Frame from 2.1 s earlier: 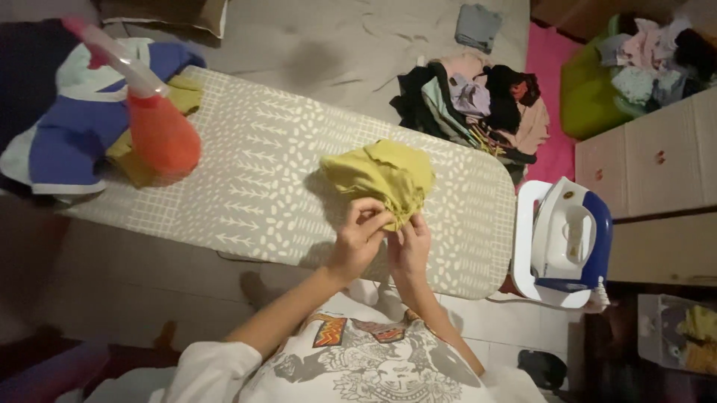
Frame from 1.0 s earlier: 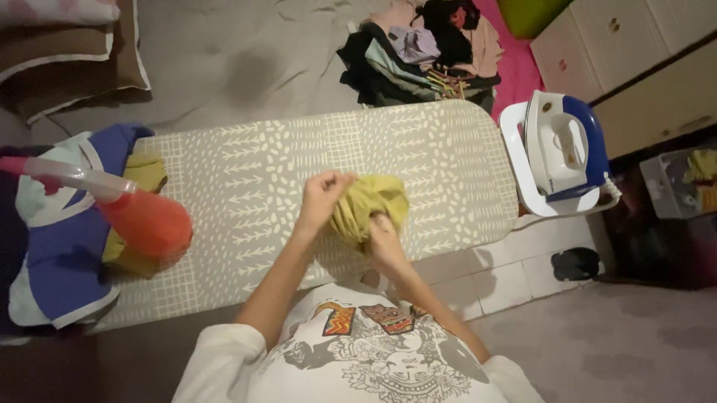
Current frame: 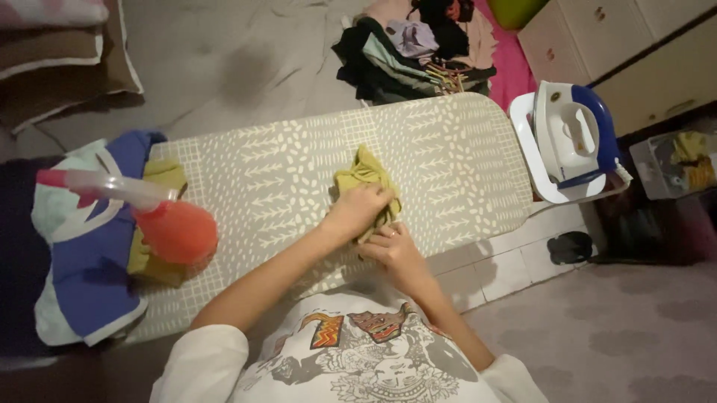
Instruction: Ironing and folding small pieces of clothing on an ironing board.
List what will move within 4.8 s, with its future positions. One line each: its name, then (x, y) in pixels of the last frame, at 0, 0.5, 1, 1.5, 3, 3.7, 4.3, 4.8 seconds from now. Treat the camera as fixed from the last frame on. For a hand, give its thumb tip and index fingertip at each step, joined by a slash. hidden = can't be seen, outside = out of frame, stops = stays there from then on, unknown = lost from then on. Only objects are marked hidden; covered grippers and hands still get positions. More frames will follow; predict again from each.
mustard yellow shorts: (367, 185) (387, 213) (412, 193) (415, 208) (423, 180) (391, 178) (386, 183) (377, 182)
left hand: (376, 202)/(385, 194) (380, 173)/(380, 167) (466, 228)/(457, 210) (420, 191)/(413, 185) (373, 173)/(390, 149) (388, 235)/(368, 210) (343, 168)/(333, 163) (383, 235)/(369, 210)
right hand: (373, 260)/(362, 251) (452, 219)/(440, 213) (448, 200)/(426, 196) (407, 169)/(386, 165) (468, 169)/(461, 155) (437, 209)/(432, 196) (419, 159)/(428, 157) (404, 155)/(400, 136)

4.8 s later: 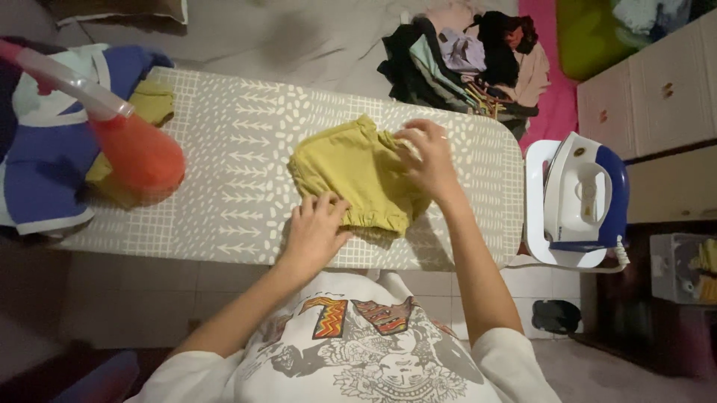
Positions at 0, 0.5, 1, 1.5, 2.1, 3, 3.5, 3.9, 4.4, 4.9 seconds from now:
mustard yellow shorts: (358, 177) (356, 184) (369, 206) (363, 183) (360, 185) (361, 178) (361, 182) (361, 180) (359, 181) (359, 174)
left hand: (347, 232)/(341, 202) (338, 211)/(315, 170) (325, 163)/(328, 138) (309, 177)/(294, 160) (311, 226)/(316, 221) (328, 199)/(328, 194) (311, 199)/(318, 176) (331, 203)/(324, 169) (290, 222)/(293, 196) (338, 236)/(350, 217)
right hand: (396, 159)/(397, 137) (353, 181)/(340, 163) (429, 172)/(432, 163) (418, 196)/(433, 170) (411, 235)/(412, 229) (385, 209)/(383, 180) (377, 215)/(384, 175) (382, 207)/(384, 176) (420, 233)/(414, 214) (384, 240)/(376, 226)

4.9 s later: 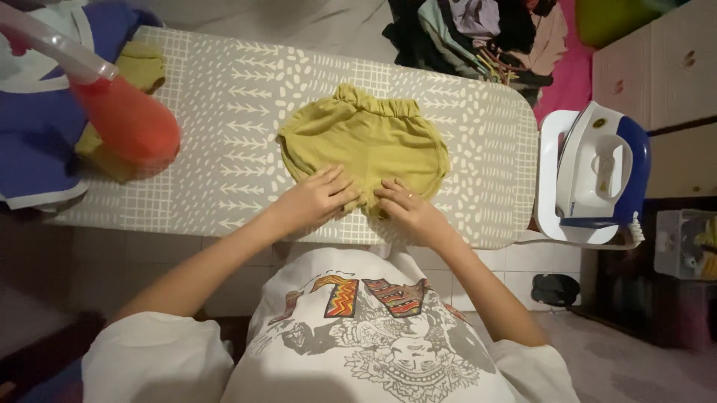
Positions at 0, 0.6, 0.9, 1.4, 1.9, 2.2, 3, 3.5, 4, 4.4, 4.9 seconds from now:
red spray bottle: (114, 104) (114, 104) (114, 104) (114, 104) (114, 104) (114, 104) (114, 104) (114, 104) (114, 90) (375, 203) (432, 200)
left hand: (343, 211)/(356, 192) (340, 214)/(346, 193) (332, 217)/(342, 199) (369, 173)/(371, 131) (385, 169)/(392, 142) (414, 176)/(421, 144) (422, 192)/(436, 154) (413, 198)/(425, 167) (170, 108)/(83, 104) (367, 227)/(360, 185) (297, 155)/(296, 149)
right hand: (391, 216)/(382, 201) (387, 221)/(381, 206) (393, 223)/(392, 213) (377, 175)/(386, 132) (385, 197)/(396, 159) (398, 229)/(407, 189) (465, 159)/(482, 150) (614, 154)/(642, 151) (428, 143)/(457, 98) (361, 197)/(381, 127) (373, 167)/(371, 152)

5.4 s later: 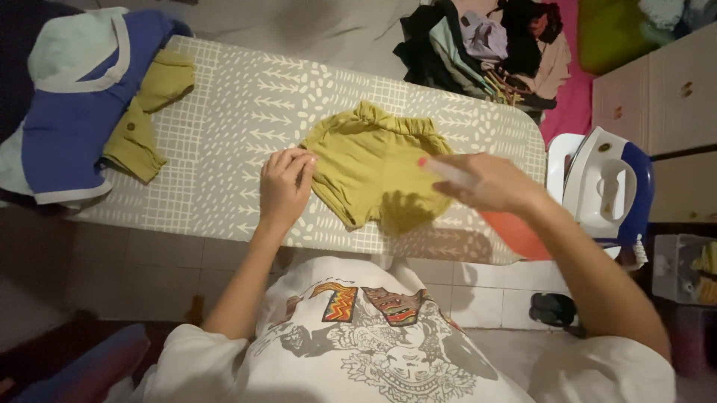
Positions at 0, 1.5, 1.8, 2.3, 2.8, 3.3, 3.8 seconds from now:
red spray bottle: (501, 208) (144, 107) stops
white and blue iron: (607, 188) (603, 185) (605, 188) (641, 170) (397, 193) (394, 189) (390, 193)
left hand: (312, 162)/(313, 157) (200, 133)/(133, 102) (226, 144)/(138, 146) (322, 163)/(299, 143) (326, 181)/(310, 186) (333, 186)/(320, 185) (308, 182)/(300, 185)
right hand: (436, 187)/(438, 172) (611, 170)/(653, 166) (619, 196)/(641, 202) (636, 191)/(656, 179) (414, 188)/(408, 172) (413, 185)/(408, 170) (408, 191)/(399, 176)

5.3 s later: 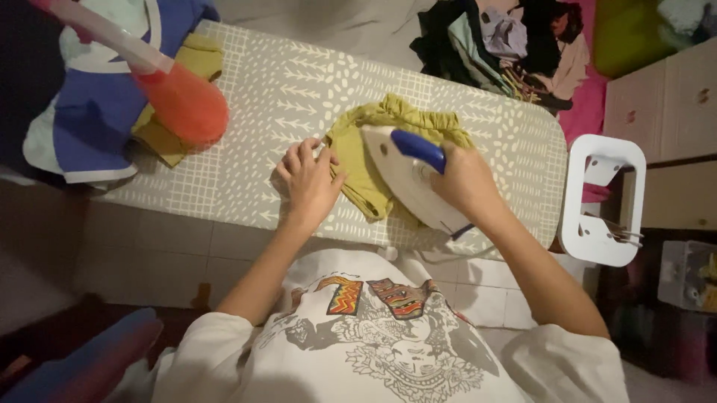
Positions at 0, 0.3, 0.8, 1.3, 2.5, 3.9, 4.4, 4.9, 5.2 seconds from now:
white and blue iron: (417, 177) (423, 195) (401, 173) (398, 181) (461, 200) (433, 118) (437, 120) (494, 145) (454, 208)
left hand: (344, 175)/(333, 161) (337, 166)/(332, 159) (329, 154)/(330, 144) (332, 153)/(334, 125) (408, 160)/(407, 122) (393, 217)/(404, 193) (391, 220)/(405, 196) (393, 222)/(396, 194) (391, 222)/(387, 209)
right hand: (434, 176)/(435, 160) (444, 192)/(436, 174) (411, 184)/(413, 128) (405, 186)/(396, 137) (467, 206)/(467, 155) (440, 119)/(444, 104) (442, 119)/(451, 102) (500, 143)/(511, 132) (476, 215)/(477, 201)

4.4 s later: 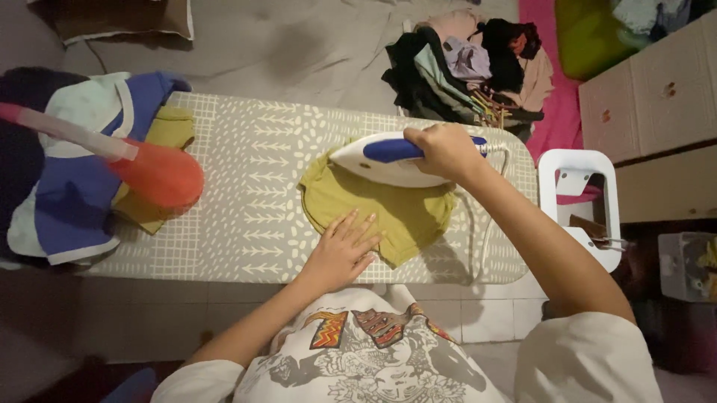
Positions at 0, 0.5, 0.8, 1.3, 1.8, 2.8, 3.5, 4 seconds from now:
white and blue iron: (401, 160) (456, 179) (430, 240) (529, 241) (524, 198) (524, 198) (514, 185) (370, 203)
left hand: (372, 258)/(382, 232) (373, 260)/(373, 232) (372, 261)/(366, 248) (367, 247)/(367, 238) (351, 145)/(340, 124) (326, 260)/(336, 245) (376, 266)/(389, 245) (366, 272)/(374, 258)
right hand: (407, 157)/(413, 141) (463, 175)/(472, 163) (453, 244)/(452, 230) (541, 236)/(544, 222) (430, 159)/(443, 128) (406, 257)/(399, 246) (525, 177)/(537, 170) (383, 200)/(380, 185)

